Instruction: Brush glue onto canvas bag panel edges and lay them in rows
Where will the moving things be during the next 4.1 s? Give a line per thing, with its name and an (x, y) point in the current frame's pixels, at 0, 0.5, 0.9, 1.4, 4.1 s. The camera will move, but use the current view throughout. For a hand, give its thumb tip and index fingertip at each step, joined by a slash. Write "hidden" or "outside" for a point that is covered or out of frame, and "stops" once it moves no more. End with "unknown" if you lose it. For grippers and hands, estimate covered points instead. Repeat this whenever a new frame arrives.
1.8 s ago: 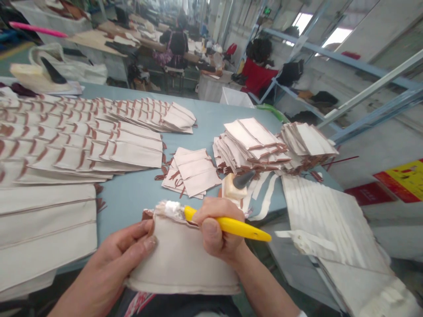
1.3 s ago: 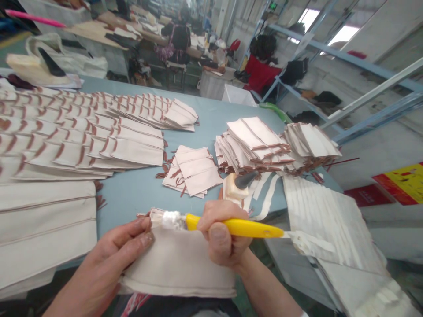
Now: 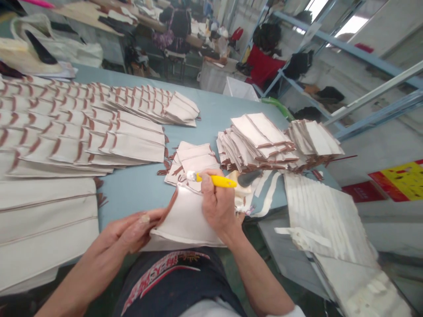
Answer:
yellow-handled glue brush: (210, 179) (214, 170) (213, 205) (212, 193) (205, 221)
cream canvas bag panel with brown trim: (188, 218) (189, 216) (179, 230) (183, 229) (179, 247)
left hand: (155, 218)/(167, 215) (176, 234)/(181, 244) (170, 240)/(172, 248) (163, 234)/(174, 248) (164, 255)/(170, 219)
right hand: (206, 174)/(197, 178) (211, 163)/(203, 169) (209, 193)/(204, 218) (212, 183)/(195, 202) (191, 226)/(182, 227)

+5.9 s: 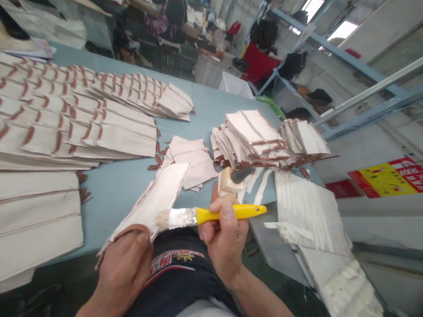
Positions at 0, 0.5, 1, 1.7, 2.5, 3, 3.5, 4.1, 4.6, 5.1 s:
yellow-handled glue brush: (210, 215) (205, 216) (165, 252) (190, 219) (198, 273) (211, 224) (222, 243) (193, 303) (178, 296) (204, 255)
cream canvas bag panel with brown trim: (153, 203) (151, 201) (151, 204) (153, 202) (151, 210) (166, 221) (173, 244) (170, 228) (167, 224) (164, 220)
left hand: (144, 237)/(153, 249) (138, 230)/(145, 242) (144, 231)/(153, 236) (141, 236)/(148, 250) (140, 246)/(153, 246) (145, 234)/(153, 226) (162, 269)/(151, 241) (155, 254)/(152, 236) unknown
right hand: (225, 202)/(207, 217) (213, 204)/(198, 217) (157, 270)/(151, 268) (204, 206)/(195, 215) (184, 268)/(174, 275) (222, 209)/(206, 221) (212, 264)/(199, 252) outside/(163, 315) (173, 296)/(156, 299) (196, 258)/(182, 261)

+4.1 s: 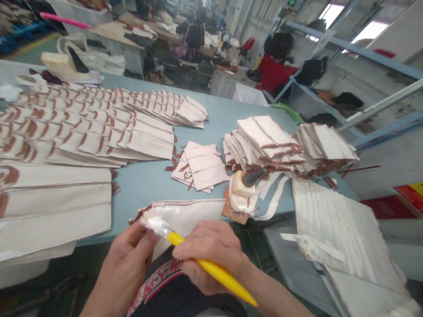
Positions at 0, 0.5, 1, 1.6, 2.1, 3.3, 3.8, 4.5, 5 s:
yellow-handled glue brush: (195, 255) (184, 248) (207, 226) (231, 200) (196, 202) (206, 195) (240, 201) (281, 226) (265, 216)
cream canvas bag panel with brown trim: (182, 220) (179, 216) (176, 211) (109, 183) (75, 210) (70, 207) (104, 192) stops
cream canvas bag panel with brown trim: (206, 166) (206, 166) (206, 166) (206, 166) (206, 166) (206, 166) (206, 166) (210, 161) (190, 182)
right hand: (184, 266)/(172, 260) (180, 247)/(168, 246) (200, 227)/(189, 229) (224, 194)/(221, 195) (188, 196)/(187, 198) (199, 188)/(197, 192) (238, 196)/(230, 197) (280, 220)/(270, 221) (260, 212)/(251, 210)

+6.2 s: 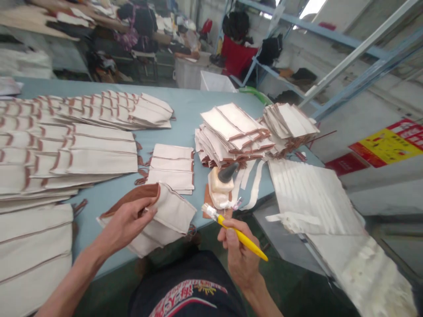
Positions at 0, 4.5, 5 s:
yellow-handled glue brush: (235, 232) (246, 211) (214, 218)
cream canvas bag panel with brown trim: (157, 218) hidden (129, 249)
right hand: (229, 228)/(221, 225) (242, 206)/(240, 209) (222, 198)/(219, 209)

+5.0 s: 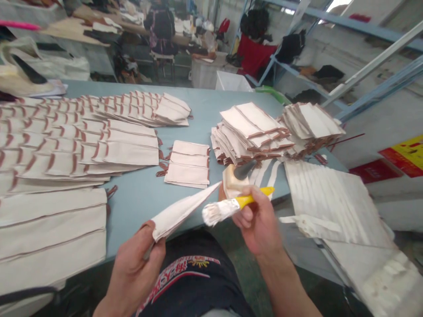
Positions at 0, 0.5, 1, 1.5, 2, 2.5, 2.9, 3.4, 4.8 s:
yellow-handled glue brush: (239, 203) (196, 222) (203, 214) (203, 199) (195, 195) (204, 190) (200, 191) (197, 194) (192, 203)
cream canvas bag panel with brown trim: (178, 214) (157, 210) (166, 203) (169, 198) (169, 199) (165, 198) (156, 194) (157, 197) (160, 201)
left hand: (159, 233)/(165, 244) (143, 241)/(154, 251) (154, 231)/(164, 244) (156, 222)/(162, 235) (151, 220)/(157, 233) (151, 221)/(157, 232) (153, 220)/(163, 230) (154, 223)/(164, 234) (157, 227)/(166, 228)
right hand: (249, 185)/(242, 196) (206, 196)/(199, 216) (206, 191)/(204, 210) (215, 179)/(208, 195) (206, 175)/(202, 194) (214, 170)/(209, 187) (199, 172)/(200, 189) (198, 178)/(199, 194) (194, 188)/(194, 201)

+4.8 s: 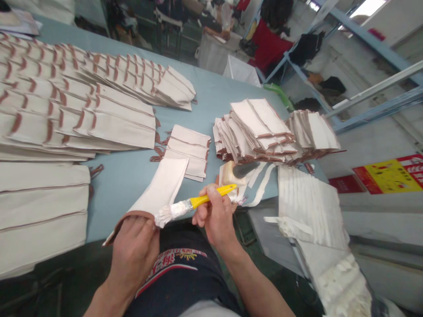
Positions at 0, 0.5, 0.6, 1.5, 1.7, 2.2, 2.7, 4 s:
yellow-handled glue brush: (196, 203) (211, 197) (206, 195) (196, 211) (188, 204) (215, 211) (191, 197) (206, 140)
cream canvas bag panel with brown trim: (157, 194) (154, 197) (154, 202) (154, 233) (153, 236) (154, 230) (144, 203) (175, 201)
left hand: (151, 222)/(162, 225) (138, 204)/(141, 206) (128, 201)/(130, 198) (138, 232)/(134, 216) (137, 236)/(128, 222) (135, 228)/(133, 211) (137, 211)/(136, 205) (150, 228)/(148, 249)
right hand: (201, 186)/(197, 200) (224, 177)/(215, 189) (222, 174)/(210, 188) (221, 203)/(190, 200) (214, 200)/(187, 198) (235, 219)/(202, 205) (210, 185)/(193, 194) (202, 125)/(193, 135)

